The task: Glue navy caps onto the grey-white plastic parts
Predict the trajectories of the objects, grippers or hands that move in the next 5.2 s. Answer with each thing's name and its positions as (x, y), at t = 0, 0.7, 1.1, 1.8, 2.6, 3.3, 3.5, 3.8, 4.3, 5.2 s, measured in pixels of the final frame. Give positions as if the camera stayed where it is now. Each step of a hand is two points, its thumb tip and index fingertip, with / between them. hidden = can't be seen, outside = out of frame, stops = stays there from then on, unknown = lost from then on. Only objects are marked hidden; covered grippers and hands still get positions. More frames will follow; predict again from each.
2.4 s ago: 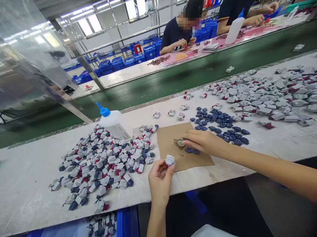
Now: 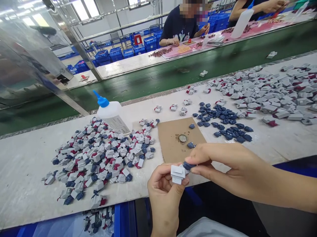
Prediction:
white glue bottle with blue nozzle: (113, 118) (113, 118) (111, 116) (140, 87) (259, 193) (256, 190) (256, 189) (256, 190) (236, 175) (119, 106)
grey-white plastic part: (178, 174) (160, 164) hidden hidden hidden hidden hidden hidden hidden hidden
navy cap: (189, 165) (168, 162) hidden hidden hidden hidden hidden hidden hidden hidden
grey-white plastic part: (204, 73) (204, 73) (204, 73) (204, 73) (204, 73) (204, 73) (204, 73) (204, 73) (204, 73) (170, 90)
left hand: (189, 174)/(179, 168) (166, 165)/(162, 157) (139, 167)/(126, 155) (139, 174)/(122, 166) (213, 170)/(241, 163) (208, 172)/(236, 160) (209, 172)/(233, 160) (209, 173)/(232, 162) (210, 163)/(202, 149) (126, 110)/(113, 105)
right hand: (195, 167)/(189, 168) (170, 164)/(169, 162) (109, 129)/(114, 105) (132, 102)/(138, 74) (225, 174)/(217, 163) (219, 175)/(216, 167) (219, 174)/(217, 165) (220, 174)/(216, 164) (212, 170)/(202, 147) (133, 96)/(134, 93)

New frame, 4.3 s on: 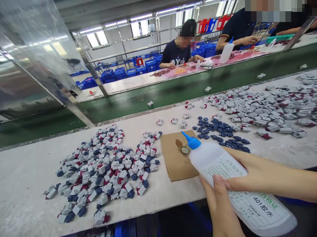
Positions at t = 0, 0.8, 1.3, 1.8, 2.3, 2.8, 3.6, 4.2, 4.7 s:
white glue bottle with blue nozzle: (238, 184) (125, 120) (125, 118) stops
grey-white plastic part: (151, 103) (161, 107) (165, 109) (196, 128) (185, 166) (172, 168) (167, 167) (173, 170) (169, 168)
navy cap: hidden hidden hidden hidden (232, 144) (215, 147) (182, 146) (180, 162) (176, 164)
left hand: (212, 171)/(204, 160) (132, 123)/(119, 117) unknown
right hand: (214, 178)/(203, 157) (137, 109)/(137, 106) (159, 109)/(162, 111) (194, 137)/(191, 125) (223, 151)/(218, 142) (214, 149)/(209, 151) (189, 148)/(181, 149) (187, 163)/(181, 168) (180, 168)/(176, 168)

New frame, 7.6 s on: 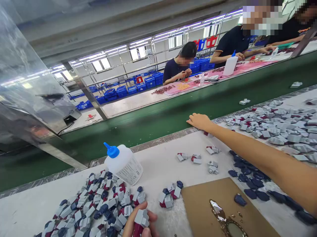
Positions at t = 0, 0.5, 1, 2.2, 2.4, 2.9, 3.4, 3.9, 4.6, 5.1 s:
navy cap: hidden hidden hidden (259, 212) (262, 221) outside hidden hidden hidden hidden
pile of navy-capped grey parts: (94, 209) (94, 209) (94, 209) (94, 209) (94, 209) (94, 209) (94, 209) (94, 209) outside outside
right hand: (187, 121)/(189, 118) (184, 170)/(177, 165) (284, 192)/(276, 183) (265, 230)/(245, 209) (267, 227)/(253, 224) outside/(232, 234) unknown

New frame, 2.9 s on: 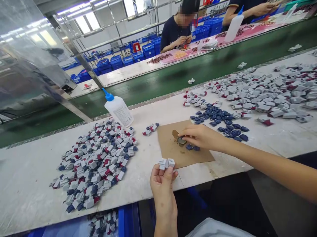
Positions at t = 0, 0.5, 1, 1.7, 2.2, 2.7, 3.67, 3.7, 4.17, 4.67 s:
grey-white plastic part: (166, 164) (171, 166) (173, 170) hidden hidden hidden hidden hidden hidden hidden
navy cap: (180, 138) (180, 151) (180, 164) hidden hidden hidden hidden hidden hidden hidden
pile of navy-capped grey parts: (97, 161) (97, 161) (97, 161) (93, 159) (89, 164) (88, 159) (68, 222) (67, 227) (76, 192) (81, 196)
left hand: (172, 164)/(166, 163) (177, 167)/(172, 167) (179, 171)/(172, 171) (126, 166)/(109, 150) (97, 193)/(90, 183) (75, 170)/(53, 160) (62, 201)/(67, 188) (59, 204)/(64, 190) (40, 161)/(34, 157) (62, 176)/(68, 162)
right hand: (184, 138)/(178, 138) (182, 150)/(178, 148) (182, 165)/(183, 166) (118, 159)/(118, 141) (96, 173)/(100, 163) (96, 150)/(101, 137) outside/(56, 215) outside/(53, 217) (96, 124)/(104, 115) (56, 175)/(65, 171)

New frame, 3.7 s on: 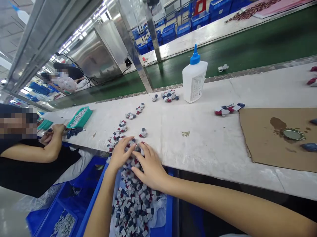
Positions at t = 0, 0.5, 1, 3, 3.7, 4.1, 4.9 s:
pile of navy-capped grey parts: (130, 161) (131, 141) (132, 146) (129, 171) (134, 182) stops
grey-white plastic part: (223, 67) hidden hidden hidden (234, 169) (304, 129) (269, 117)
left hand: (135, 144)/(135, 137) (118, 112)/(113, 109) (131, 127)/(134, 119) (116, 130)/(114, 130) (167, 147)/(168, 135) (270, 124)/(259, 122) (247, 123)/(245, 119)
right hand: (133, 165)/(133, 150) (160, 91)/(167, 84) (129, 125)/(132, 124) (160, 81)/(161, 83) (213, 158)/(198, 145) outside outside/(310, 121)

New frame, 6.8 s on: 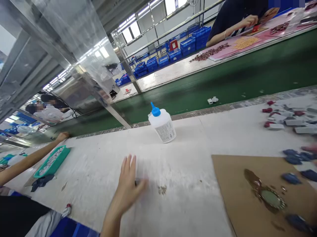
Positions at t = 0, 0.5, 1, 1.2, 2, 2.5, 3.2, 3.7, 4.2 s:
grey-white plastic part: (137, 182) (134, 184) (132, 186) stops
grey-white plastic part: hidden hidden (202, 225) (221, 235) (213, 212) (214, 211) (236, 207) (219, 199) (233, 214)
navy cap: hidden hidden outside (315, 177) (292, 206) (289, 203) outside (289, 202) (290, 236)

